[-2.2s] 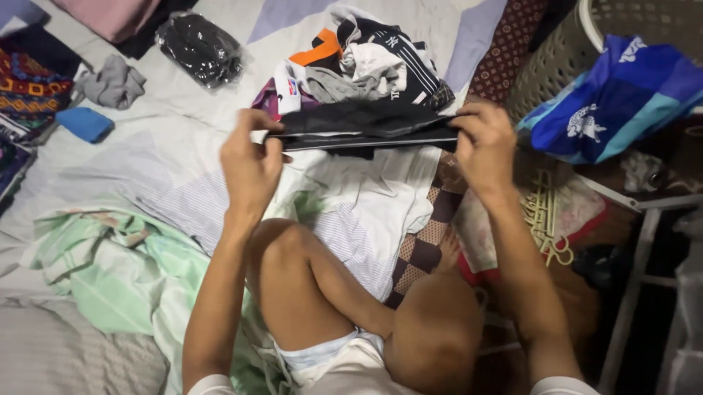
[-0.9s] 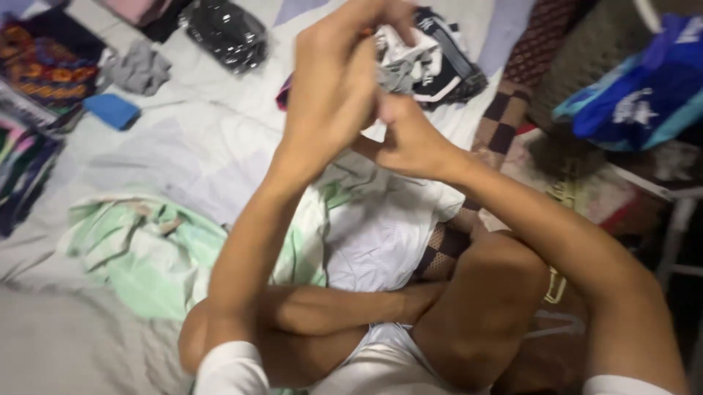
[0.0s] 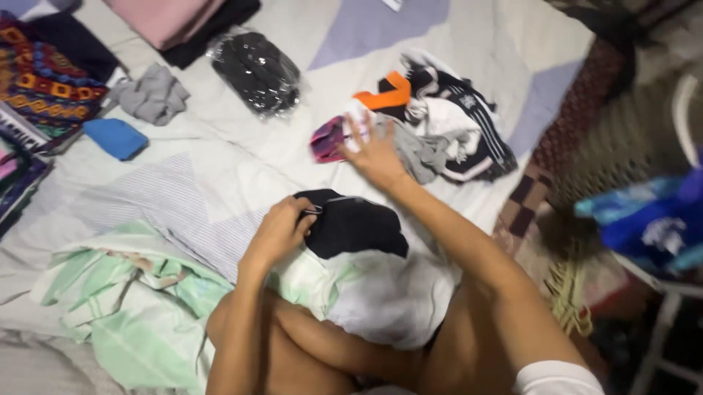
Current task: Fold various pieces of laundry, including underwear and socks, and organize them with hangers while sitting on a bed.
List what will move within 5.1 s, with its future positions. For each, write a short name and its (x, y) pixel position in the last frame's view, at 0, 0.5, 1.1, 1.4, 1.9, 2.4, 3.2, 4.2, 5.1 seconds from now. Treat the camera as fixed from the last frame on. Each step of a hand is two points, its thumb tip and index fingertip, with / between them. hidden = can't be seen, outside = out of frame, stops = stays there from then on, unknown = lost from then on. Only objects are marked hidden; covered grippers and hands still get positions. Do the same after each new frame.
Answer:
black underwear: (354, 224) (351, 209) (333, 141) (335, 167) (320, 147) (326, 169) (301, 115) (306, 166) (316, 157)
pile of mixed socks and clothes: (417, 123) (421, 93) stops
left hand: (311, 218)/(309, 211) (305, 182)/(303, 176) (252, 193)/(242, 184) (231, 202)/(220, 191) (240, 183)/(225, 178) (243, 167)/(231, 169) (216, 164)/(217, 151) (245, 191)/(233, 181) (281, 183)/(274, 177)
right hand: (357, 151)/(341, 137) (333, 196)/(321, 178) (415, 147)/(424, 136) (450, 143)/(448, 127) (416, 127)/(413, 123) (392, 115)/(384, 112) (390, 119)/(382, 112) (374, 164)/(372, 158) (369, 151)/(370, 149)

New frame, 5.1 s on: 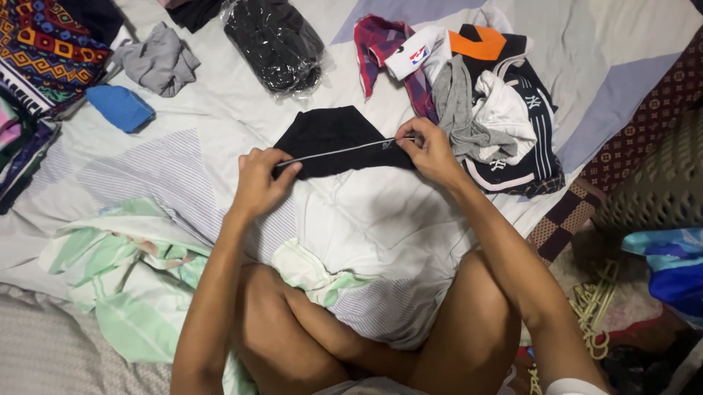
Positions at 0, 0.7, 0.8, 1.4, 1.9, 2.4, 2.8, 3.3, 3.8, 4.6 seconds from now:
black underwear: (338, 143) (338, 141) (342, 143) (353, 172) (359, 165) (369, 165) (364, 163) (373, 161) (373, 161) (356, 166)
left hand: (298, 167)/(292, 159) (300, 163)/(297, 150) (302, 163)/(298, 153) (331, 186)/(317, 155) (329, 186)/(334, 164) (359, 158)/(351, 150) (363, 155)/(359, 140) (372, 146)/(368, 125) (372, 152)/(358, 142) (348, 174)/(348, 150)
right hand: (397, 144)/(398, 140) (403, 152)/(399, 139) (413, 143)/(410, 135) (380, 141)/(383, 130) (364, 166)/(359, 154) (350, 176)/(361, 160) (369, 157)/(374, 152) (360, 186)/(380, 168) (387, 165)/(388, 167) (360, 175)/(372, 151)

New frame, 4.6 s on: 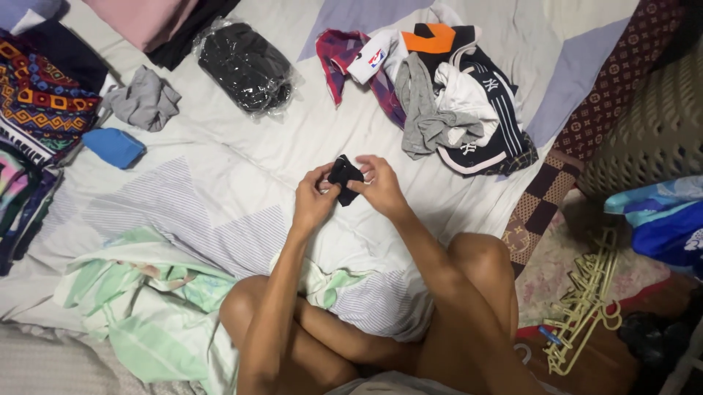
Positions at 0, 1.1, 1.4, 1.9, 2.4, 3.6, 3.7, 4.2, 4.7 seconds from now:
black underwear: (345, 178) (368, 237) (401, 220) (411, 224) (415, 236) (155, 200) (91, 203) (95, 212) (95, 212)
gray underwear: (426, 115) (426, 115) (426, 115) (426, 115) (426, 115) (426, 115) (426, 115) (410, 110) (455, 190)
left hand: (338, 186)/(334, 164) (357, 214)/(360, 214) (392, 217)/(379, 208) (386, 213)/(373, 211) (399, 235)/(396, 207) (161, 194)/(157, 195) (87, 202)/(96, 201) (271, 184)/(254, 162) (407, 200)/(381, 167)
right hand: (350, 186)/(358, 161) (367, 231)/(371, 213) (389, 204)/(394, 192) (401, 203)/(410, 203) (407, 217)/(409, 207) (428, 157)/(412, 130) (430, 144)/(422, 132) (440, 88)/(441, 77) (502, 123)/(500, 107)

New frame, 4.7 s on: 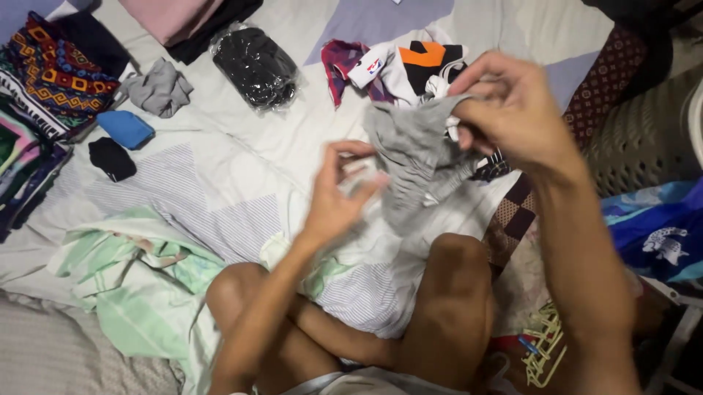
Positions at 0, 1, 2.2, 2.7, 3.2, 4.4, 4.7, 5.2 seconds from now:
gray underwear: (417, 159) (366, 172) (325, 182) (334, 166) (337, 196) (325, 153) (340, 223) (324, 204)
left hand: (380, 175)/(359, 145) (298, 179)/(282, 161) (189, 200)/(202, 179) (196, 198)/(202, 196) (206, 215)/(209, 210) (220, 191)/(222, 174) (221, 229)/(230, 215) (236, 197)/(241, 186)
right hand: (455, 102)/(453, 87) (473, 137)/(455, 123) (479, 155)/(426, 144) (473, 154)/(454, 152) (483, 170)/(465, 175) (429, 144)/(420, 137) (442, 183)/(430, 175) (398, 163)/(391, 156)

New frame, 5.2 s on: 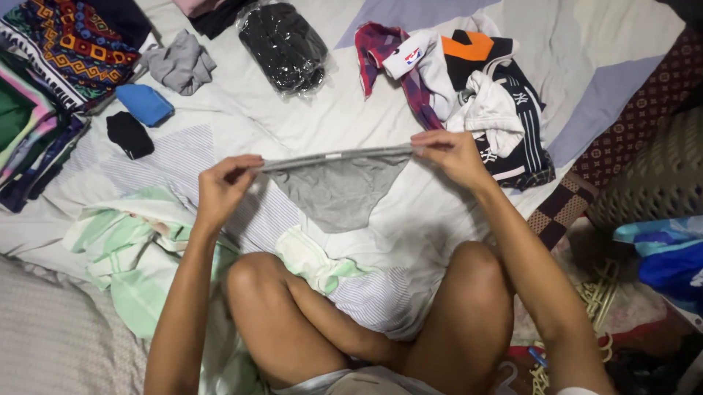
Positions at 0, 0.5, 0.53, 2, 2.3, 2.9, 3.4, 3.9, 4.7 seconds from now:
gray underwear: (338, 187) (343, 194) (343, 197) (343, 167) (332, 166) (342, 162) (344, 160) (342, 167) (336, 156)
left hand: (251, 173)/(258, 163) (282, 199)/(278, 195) (285, 199)/(278, 196) (287, 185)/(274, 183) (294, 183)/(283, 184) (327, 182)/(314, 183) (320, 176)/(334, 155) (337, 179)/(331, 178) (347, 179)/(331, 165)
right hand: (421, 153)/(415, 144) (412, 193)/(410, 184) (407, 191)/(409, 182) (397, 172)/(411, 163) (356, 190)/(359, 177) (341, 196)/(339, 183) (342, 187)/(340, 176) (335, 192)/(349, 182) (351, 172)/(361, 168)

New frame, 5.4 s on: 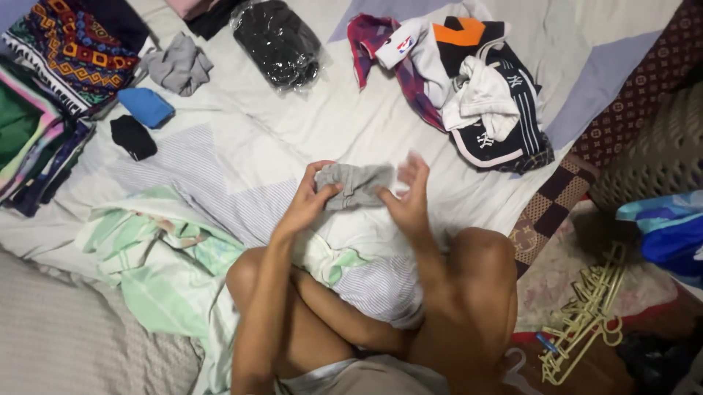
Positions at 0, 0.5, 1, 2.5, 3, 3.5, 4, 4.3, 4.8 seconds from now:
gray underwear: (354, 184) (358, 174) (357, 163) (353, 151) (360, 144) (336, 163) (328, 195) (331, 193) (292, 170)
left hand: (337, 183)/(329, 167) (349, 169)/(347, 150) (351, 164)/(344, 152) (357, 159)/(348, 140) (355, 146)/(346, 136) (319, 143)/(329, 146) (290, 164)/(320, 183) (340, 189)/(339, 196) (287, 166)/(283, 160)
right hand: (376, 190)/(399, 165) (391, 208)/(369, 193) (373, 189)/(362, 183) (353, 128)/(356, 131) (354, 168)/(359, 154) (349, 166)/(348, 154) (353, 187)/(345, 186) (360, 198)/(357, 194) (328, 195)/(329, 176)

